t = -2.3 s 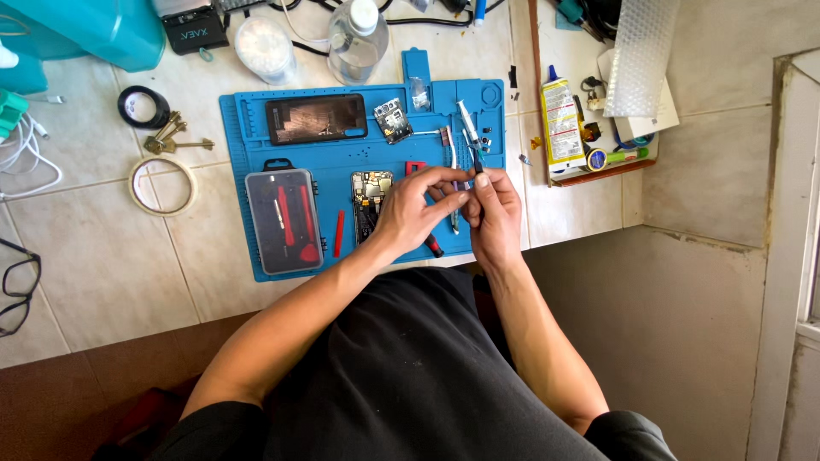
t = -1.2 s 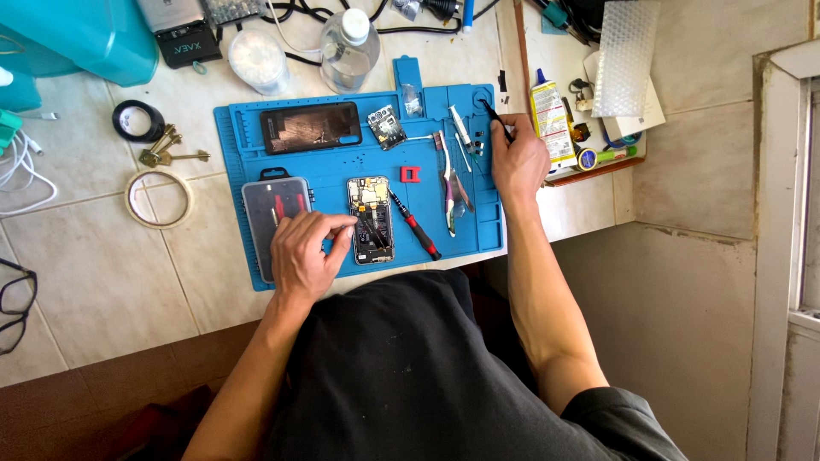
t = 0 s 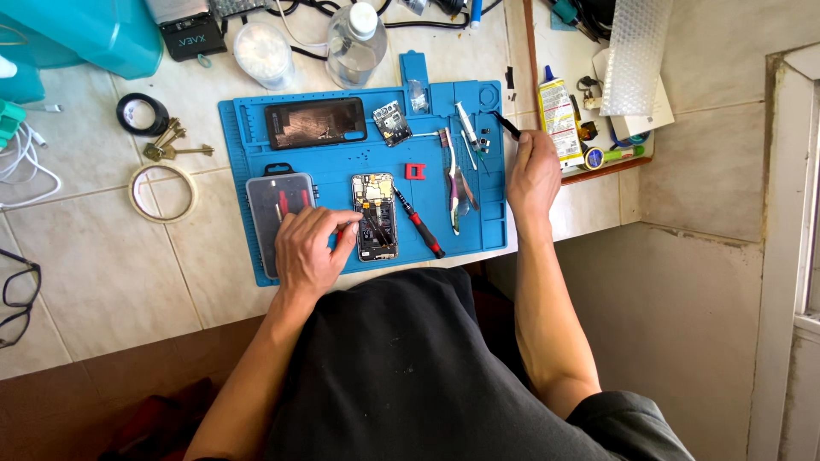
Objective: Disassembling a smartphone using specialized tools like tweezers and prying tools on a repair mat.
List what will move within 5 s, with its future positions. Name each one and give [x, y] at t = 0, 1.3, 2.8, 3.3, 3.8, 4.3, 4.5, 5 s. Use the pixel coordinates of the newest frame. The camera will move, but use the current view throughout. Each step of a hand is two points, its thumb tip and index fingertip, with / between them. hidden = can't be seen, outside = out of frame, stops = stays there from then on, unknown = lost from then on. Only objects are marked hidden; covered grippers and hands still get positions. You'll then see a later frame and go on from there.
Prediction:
black curved tweezers: [509, 127] [433, 161] [471, 159] [462, 168] [445, 171] stops
right hand: [532, 135]/[518, 140] [446, 169]/[452, 169] [483, 182]/[483, 174] [475, 189]/[472, 182] [457, 179]/[460, 175] [448, 176]/[451, 173] [447, 175]/[452, 175] [455, 174]/[457, 173]

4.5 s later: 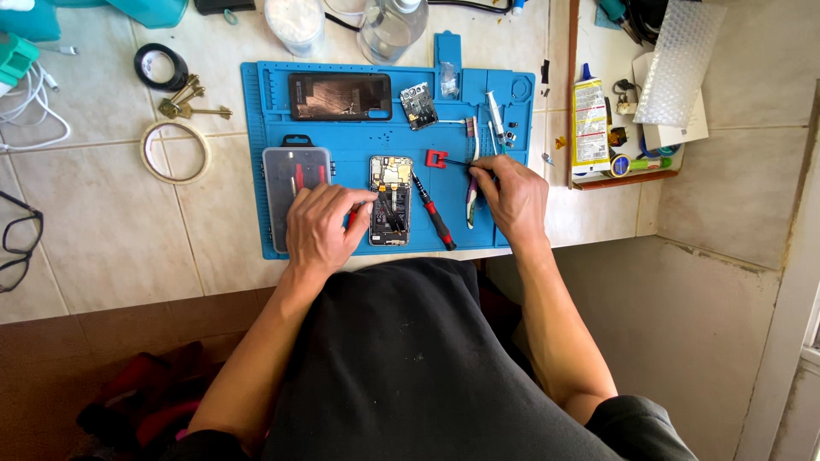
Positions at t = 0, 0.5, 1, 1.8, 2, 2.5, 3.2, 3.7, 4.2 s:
black curved tweezers: [466, 164] [467, 161] [488, 155] [467, 141] [467, 143] [528, 142] [530, 132] [506, 144] [467, 199]
left hand: [371, 202]/[373, 196] [371, 201]/[373, 197] [373, 203]/[373, 198] [372, 203]/[373, 197] [372, 203]/[374, 198] [374, 205]/[377, 200] [372, 204]/[376, 199] [375, 203]/[378, 199] [349, 194]/[354, 181]
right hand: [471, 166]/[475, 166] [478, 165]/[481, 164] [496, 165]/[498, 162] [468, 149]/[475, 150] [468, 149]/[474, 151] [531, 147]/[532, 148] [526, 139]/[532, 143] [504, 158]/[508, 163] [458, 208]/[476, 217]

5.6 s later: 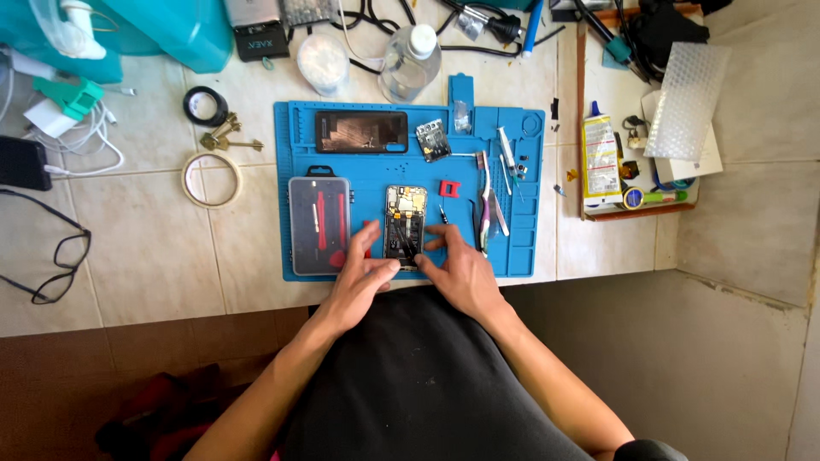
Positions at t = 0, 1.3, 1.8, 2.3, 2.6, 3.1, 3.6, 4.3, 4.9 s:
opened smartphone: [405, 227] [402, 203] [381, 235] [470, 187] [461, 194] [416, 229] [403, 228] [412, 223] [408, 233]
clear plastic tool case: [319, 225] [319, 225] [319, 225] [317, 215] [316, 215] [266, 225] [263, 222] [314, 220] [320, 224]
left hand: [398, 262]/[378, 223] [393, 257]/[390, 227] [358, 242]/[341, 208] [349, 226]/[299, 180] [349, 238]/[309, 183] [298, 250]/[253, 196] [295, 247]/[250, 193] [349, 243]/[323, 195] [357, 222]/[315, 172]
right hand: [417, 261]/[430, 233] [389, 248]/[402, 213] [410, 257]/[370, 248] [489, 224]/[435, 188] [469, 226]/[440, 195] [409, 270]/[435, 236] [400, 263]/[431, 225] [401, 258]/[436, 212] [411, 273]/[429, 221]

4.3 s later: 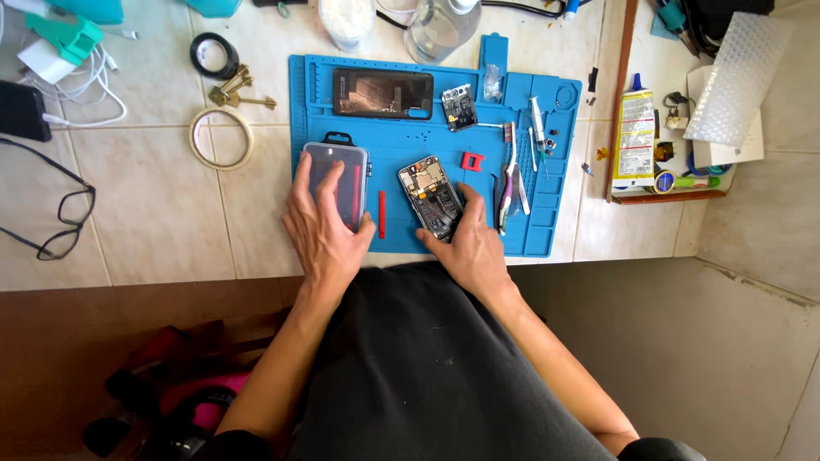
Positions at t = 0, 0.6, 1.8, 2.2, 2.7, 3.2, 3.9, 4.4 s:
black phone back cover: [383, 93] [383, 93] [382, 96] [389, 93] [332, 84] [326, 92] [319, 94] [319, 94]
small black and silver board cover: [459, 108] [459, 108] [459, 108] [459, 108] [459, 108] [459, 108] [460, 109] [410, 96]
left hand: [364, 216]/[341, 164] [374, 195]/[333, 139] [390, 172]/[377, 131] [388, 169]/[379, 124] [355, 172]/[320, 116] [358, 172]/[338, 129] [462, 134]/[453, 84] [410, 120]/[400, 70]
right hand: [418, 235]/[457, 188] [427, 250]/[449, 197] [436, 228]/[448, 220] [433, 230]/[448, 218] [434, 231]/[449, 218] [469, 218]/[479, 211] [473, 227]/[480, 222] [468, 228]/[476, 221]

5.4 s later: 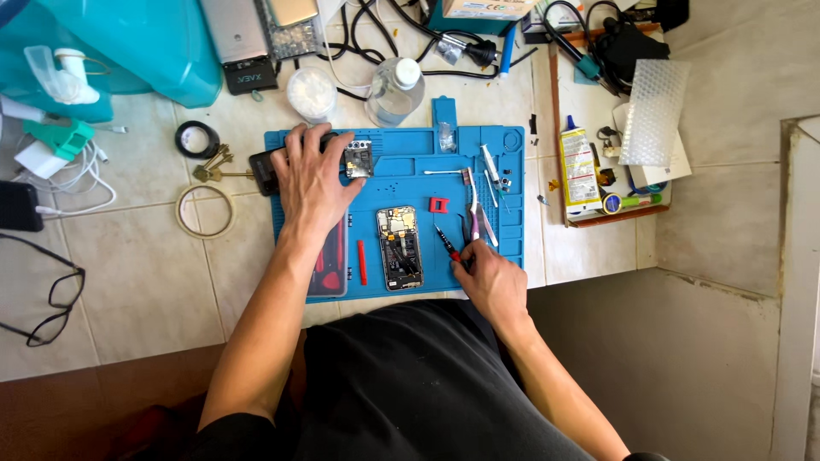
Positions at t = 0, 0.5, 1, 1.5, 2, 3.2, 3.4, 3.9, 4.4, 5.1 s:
black curved tweezers: [463, 230] [463, 230] [467, 235] [454, 244] [406, 237] [416, 187] [417, 188] [412, 190] [410, 189] [478, 206]
left hand: [357, 181]/[351, 140] [360, 183]/[350, 144] [360, 212]/[359, 200] [358, 215]/[361, 210] [396, 238]/[396, 239] [368, 236]/[368, 235] [368, 235]/[368, 234] [367, 234]/[367, 233] [368, 234]/[368, 233] [373, 238]/[375, 236]
right hand: [455, 268]/[468, 262] [468, 254]/[477, 248] [468, 255]/[478, 242] [455, 253]/[466, 247] [408, 250]/[411, 236] [428, 197]/[434, 204] [425, 199]/[435, 203] [421, 200]/[430, 206] [418, 200]/[430, 207] [480, 222]/[483, 228]

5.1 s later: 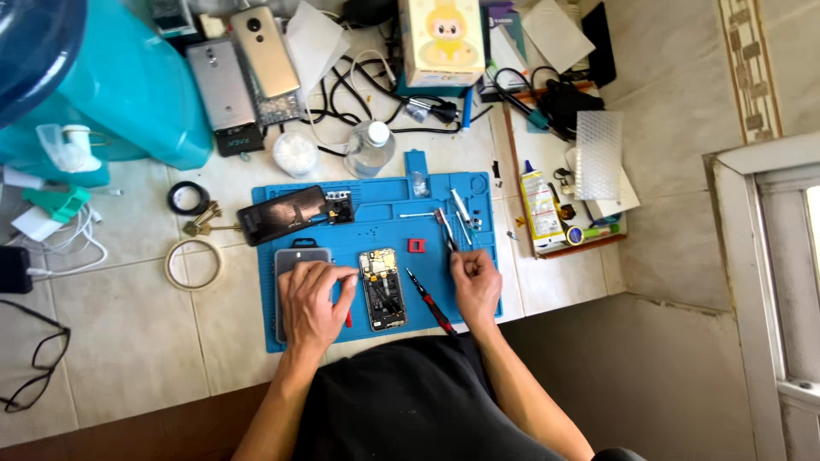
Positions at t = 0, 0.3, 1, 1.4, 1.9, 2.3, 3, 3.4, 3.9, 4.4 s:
black curved tweezers: [451, 243] [492, 217] [487, 213] [489, 214] [445, 264] [447, 271] stops
pink and white toothbrush: [447, 233] [447, 233] [447, 233] [447, 233] [447, 233] [454, 249] [454, 264] [437, 268] stops
thin translucent pry card: hidden [464, 266] [464, 266] [464, 266] [464, 266] [464, 266] [464, 266] [457, 252] [484, 247] [460, 258]
right hand: [457, 258]/[460, 265] [493, 227]/[494, 233] [484, 225]/[487, 230] [486, 225]/[488, 233] [438, 276]/[456, 296] [448, 269]/[467, 268] [454, 285]/[461, 285] [453, 272]/[471, 266] [479, 263]/[485, 268] [464, 270]/[469, 270]

